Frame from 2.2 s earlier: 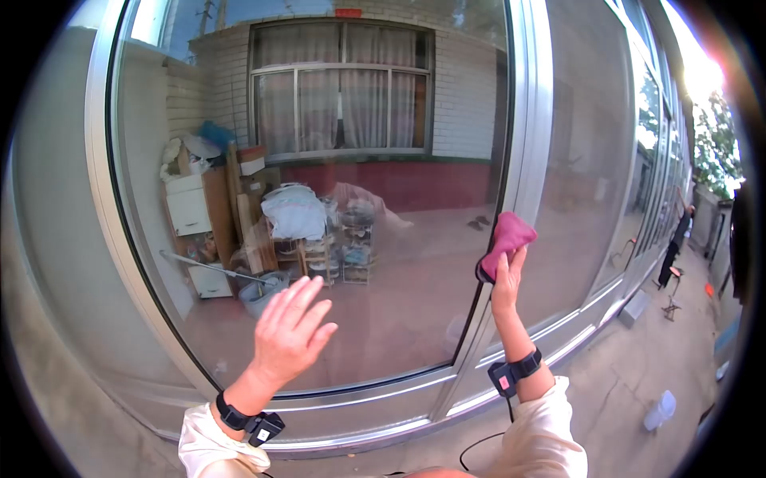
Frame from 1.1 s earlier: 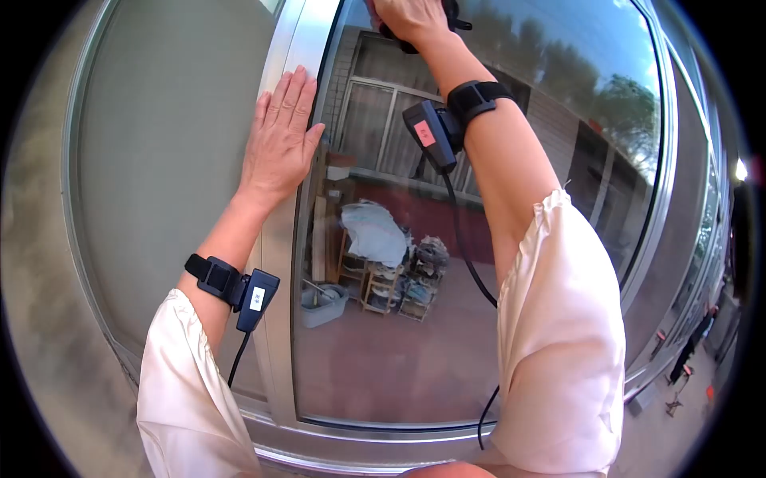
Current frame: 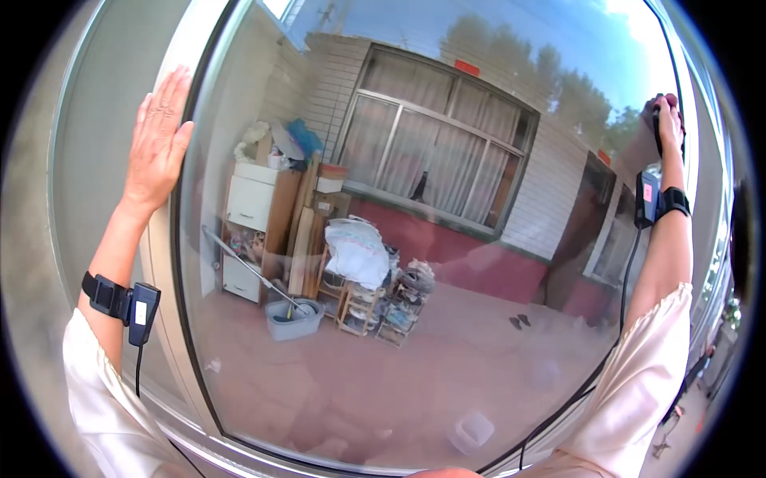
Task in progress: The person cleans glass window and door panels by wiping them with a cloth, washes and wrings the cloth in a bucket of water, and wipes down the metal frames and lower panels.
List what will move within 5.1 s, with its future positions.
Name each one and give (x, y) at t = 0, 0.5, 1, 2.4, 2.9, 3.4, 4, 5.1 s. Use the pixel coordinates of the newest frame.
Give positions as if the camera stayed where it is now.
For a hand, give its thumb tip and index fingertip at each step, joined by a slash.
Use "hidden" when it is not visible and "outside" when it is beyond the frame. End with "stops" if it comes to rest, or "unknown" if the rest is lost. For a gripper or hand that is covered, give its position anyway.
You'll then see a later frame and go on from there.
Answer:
magenta cloth with black trim: (657, 119) hidden hidden (269, 20) (362, 87) (244, 249) outside (573, 115)
right hand: (658, 89)/(670, 97) outside unknown

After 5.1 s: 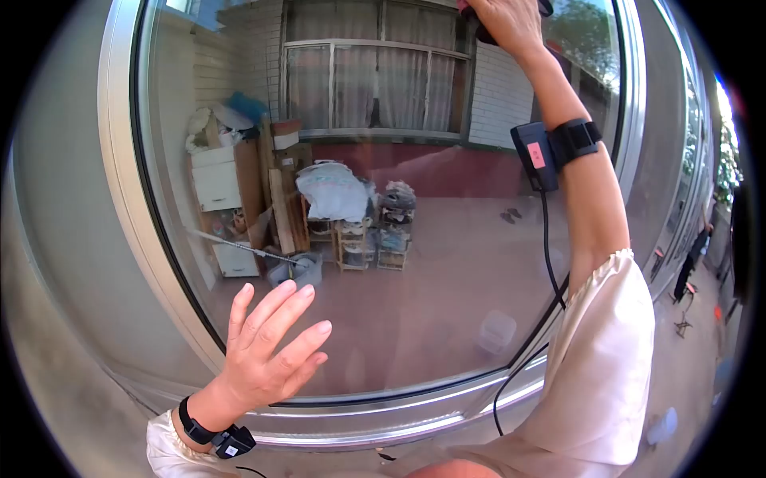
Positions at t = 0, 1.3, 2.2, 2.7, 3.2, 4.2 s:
magenta cloth with black trim: (493, 14) (478, 274) (520, 138) (526, 277) (502, 265) (423, 227)
left hand: (321, 360)/(323, 328) (464, 464)/(476, 460) (480, 457)/(497, 446) (439, 477)/(460, 455) (419, 449)/(422, 422) outside/(310, 458)
right hand: outside (465, 301)/(464, 272) (510, 159)/(516, 115) (509, 293)/(519, 267) (588, 165)/(604, 142) (391, 238)/(428, 205)

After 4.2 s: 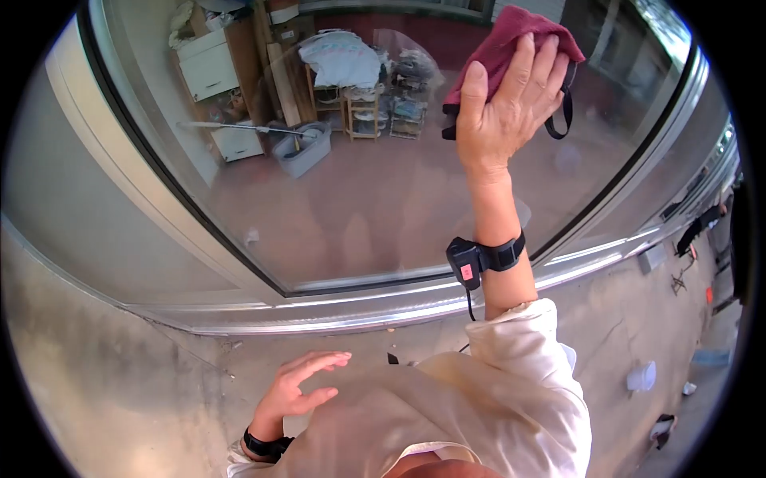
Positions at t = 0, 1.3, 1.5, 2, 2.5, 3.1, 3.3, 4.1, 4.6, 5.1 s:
magenta cloth with black trim: (512, 62) (587, 199) (546, 210) (248, 220) (373, 233) (536, 240) (453, 263) (466, 260) (511, 255) (317, 284)
left hand: (338, 390)/(344, 357) (410, 377)/(408, 331) (369, 381)/(363, 336) (229, 391)/(217, 350) (272, 384)/(261, 337) (339, 375)/(330, 330) (301, 380)/(292, 337) (335, 369)/(326, 327) (359, 366)/(351, 327) (248, 388)/(242, 351)
right hand: (466, 68)/(520, 38) (585, 192)/(603, 190) (540, 196)/(565, 198) (235, 236)/(229, 216) (360, 246)/(359, 228) (540, 238)/(542, 242) (466, 262)/(463, 269) (480, 261)/(479, 257) (516, 252)/(511, 242) (335, 281)/(325, 274)

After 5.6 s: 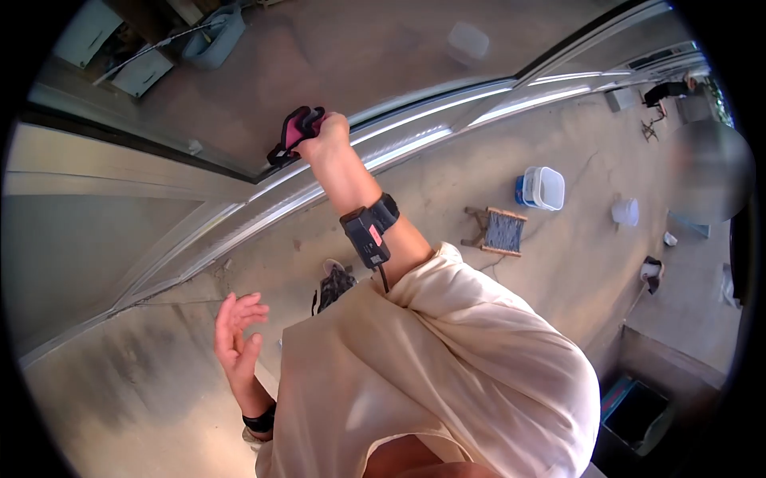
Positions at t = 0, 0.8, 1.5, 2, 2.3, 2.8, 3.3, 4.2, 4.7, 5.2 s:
magenta cloth with black trim: (299, 131) (493, 74) (265, 216) (292, 200) (295, 201) hidden hidden hidden outside hidden
left hand: (258, 336)/(228, 290) (352, 252)/(324, 209) (238, 321)/(214, 296) (280, 208)/(269, 194) (284, 211)/(279, 186) (164, 343)/(152, 318) (161, 327)/(152, 304) (218, 234)/(198, 203) (264, 218)/(245, 188) (258, 146)/(239, 107)
right hand: (326, 116)/(319, 110) (501, 69)/(495, 65) (266, 199)/(257, 201) (301, 176)/(290, 162) (302, 184)/(286, 167) unknown

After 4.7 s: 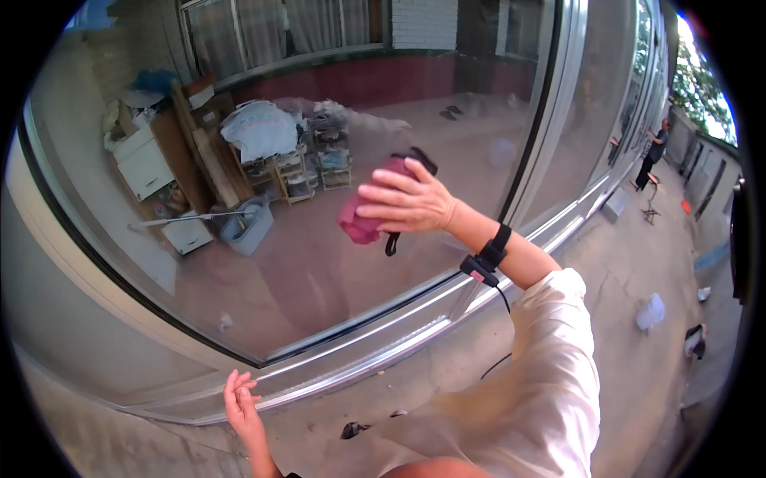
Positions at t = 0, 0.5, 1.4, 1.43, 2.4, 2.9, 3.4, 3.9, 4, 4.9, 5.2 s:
magenta cloth with black trim: (381, 200) (418, 93) hidden hidden (385, 313) (261, 370) (261, 380) (157, 335) (125, 315) (279, 387) (364, 370)
left hand: (243, 388)/(235, 369) (235, 351)/(229, 328) unknown
right hand: (382, 221)/(361, 208) (410, 101)/(431, 66) unknown

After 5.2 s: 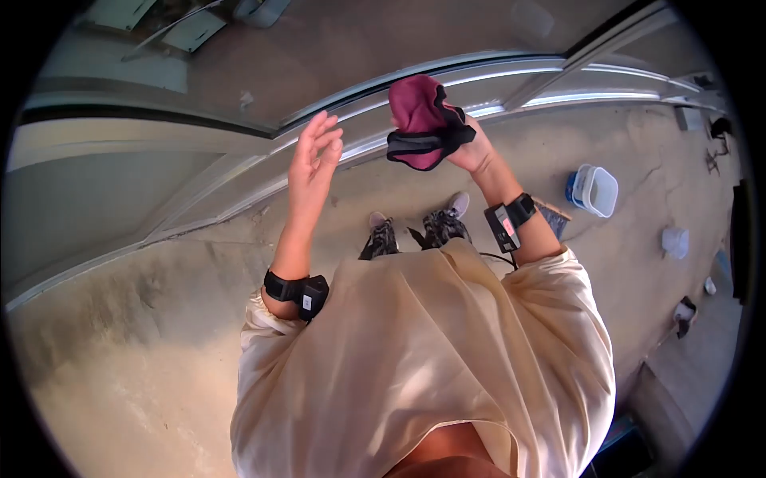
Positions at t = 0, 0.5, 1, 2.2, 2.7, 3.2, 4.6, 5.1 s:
magenta cloth with black trim: (424, 122) (577, 138) (612, 124) hidden hidden hidden (644, 16) (556, 85)
left hand: (348, 136)/(336, 109) (574, 115)/(571, 114) (625, 122)/(624, 114) (633, 33)/(636, 25) unknown
right hand: (447, 95)/(416, 97) (601, 136)/(579, 121) (618, 127)/(604, 113) unknown

